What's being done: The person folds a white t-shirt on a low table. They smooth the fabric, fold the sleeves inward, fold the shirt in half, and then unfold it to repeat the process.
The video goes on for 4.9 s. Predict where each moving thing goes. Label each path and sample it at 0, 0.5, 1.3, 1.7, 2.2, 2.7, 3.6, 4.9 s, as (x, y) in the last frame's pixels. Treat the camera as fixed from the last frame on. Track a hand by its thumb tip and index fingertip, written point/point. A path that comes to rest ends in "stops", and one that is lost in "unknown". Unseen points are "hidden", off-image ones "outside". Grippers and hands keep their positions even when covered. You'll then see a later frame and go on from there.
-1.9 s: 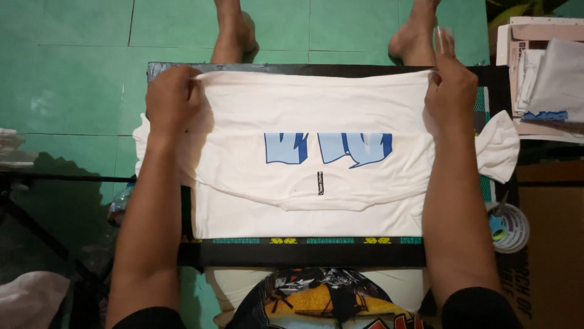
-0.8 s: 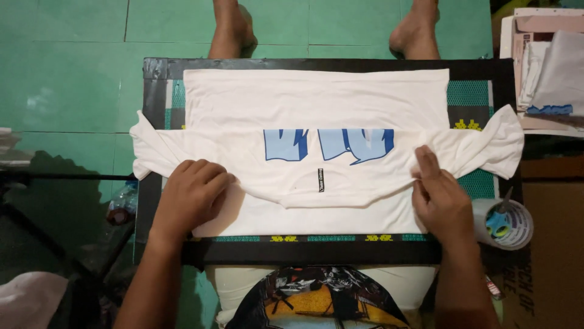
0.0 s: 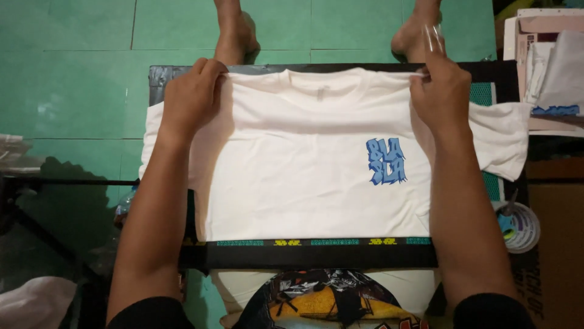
white t-shirt with blue print: (319, 155) (324, 153) (324, 153) (324, 153) (324, 153) (323, 152) (321, 159) (328, 113)
left hand: (218, 76)/(218, 75) (253, 111)/(255, 97) (322, 204)/(327, 175) (309, 226)/(318, 191) (253, 231)/(261, 208) (242, 226)/(259, 219) (213, 221)/(218, 226) (190, 77)/(196, 79)
right hand: (419, 73)/(426, 27) (426, 151)/(449, 99) (475, 226)/(539, 195) (431, 223)/(421, 194) (436, 225)/(424, 176) (424, 243)/(395, 205) (445, 232)/(421, 200) (473, 69)/(519, 30)

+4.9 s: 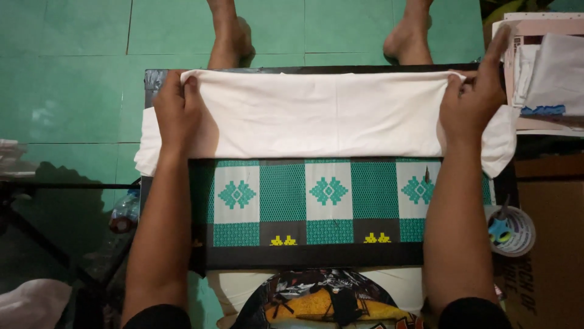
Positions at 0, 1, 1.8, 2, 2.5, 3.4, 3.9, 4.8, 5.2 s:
left hand: (188, 81)/(194, 82) (327, 135)/(309, 89) (327, 137)/(310, 90) (328, 135)/(310, 90) (326, 138)/(311, 93) (376, 145)/(373, 90) (378, 147)/(373, 92) (213, 150)/(198, 115) (210, 145)/(202, 115)
right hand: (463, 71)/(505, 33) (391, 91)/(371, 77) (431, 104)/(432, 82) (413, 115)/(411, 103) (380, 160)/(393, 125) (395, 164)/(405, 131) (459, 153)/(459, 127) (267, 171)/(258, 132) (249, 185)/(240, 147)

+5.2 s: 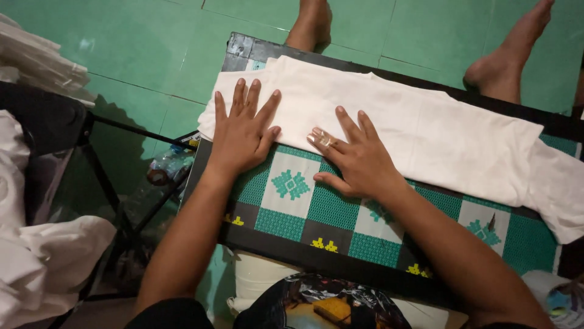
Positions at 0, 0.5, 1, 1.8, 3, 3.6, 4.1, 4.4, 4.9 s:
left hand: (278, 126)/(279, 93) (271, 122)/(280, 89) (261, 120)/(274, 90) (253, 119)/(263, 97) (313, 117)/(320, 86) (345, 116)/(339, 74) (346, 118)/(340, 73) (346, 116)/(339, 73) (326, 98)/(333, 79)
right hand: (310, 178)/(309, 137) (340, 137)/(320, 114) (341, 105)/(308, 97) (282, 117)/(280, 72) (344, 135)/(352, 96) (390, 131)/(403, 97) (424, 140)/(441, 112) (512, 128)/(514, 105) (494, 124)/(517, 102)

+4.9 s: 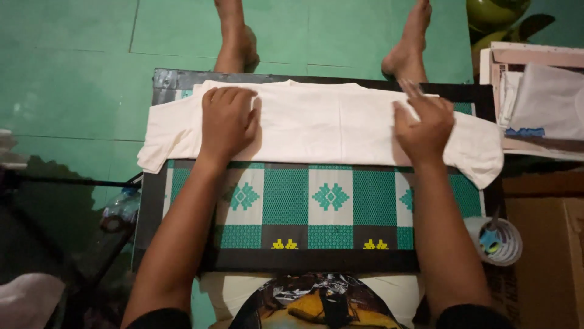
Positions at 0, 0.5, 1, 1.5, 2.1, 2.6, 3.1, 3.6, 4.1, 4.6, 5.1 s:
white t-shirt with blue print: (321, 124) (328, 124) (334, 154) (331, 156) (319, 162) (322, 177) (322, 184) (314, 203) (318, 164) (317, 163) (329, 163)
left hand: (256, 113)/(256, 95) (255, 111)/(252, 88) (266, 230)/(275, 206) (312, 97)/(345, 94) (291, 100)/(304, 95) (275, 197)/(269, 188) (246, 201)/(249, 196) (237, 156)/(238, 148) (224, 97)/(224, 82) (297, 248)/(296, 214) (287, 238)/(285, 226)
right hand: (398, 105)/(407, 83) (402, 115)/(394, 74) (369, 102)/(370, 61) (269, 223)/(319, 169) (332, 223)/(341, 160) (406, 172)/(396, 125) (415, 176)/(411, 144) (384, 204)/(396, 153) (428, 111)/(444, 61) (433, 188)/(448, 134) (415, 193)/(423, 142)

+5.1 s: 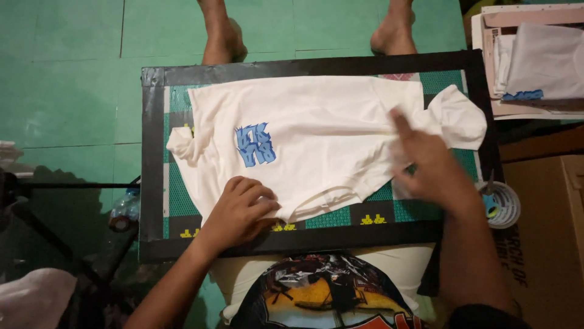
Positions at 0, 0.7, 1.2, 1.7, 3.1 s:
white t-shirt with blue print: (315, 143) (317, 156) (317, 163) (307, 160) (304, 179)
left hand: (278, 218)/(276, 207) (266, 219)/(268, 218) (263, 196)/(261, 194) (219, 110)/(213, 93) (229, 134)/(215, 122)
right hand: (402, 163)/(404, 110) (394, 202)/(387, 166) (379, 190)/(368, 173) (379, 78)/(402, 34) (362, 117)/(359, 59)

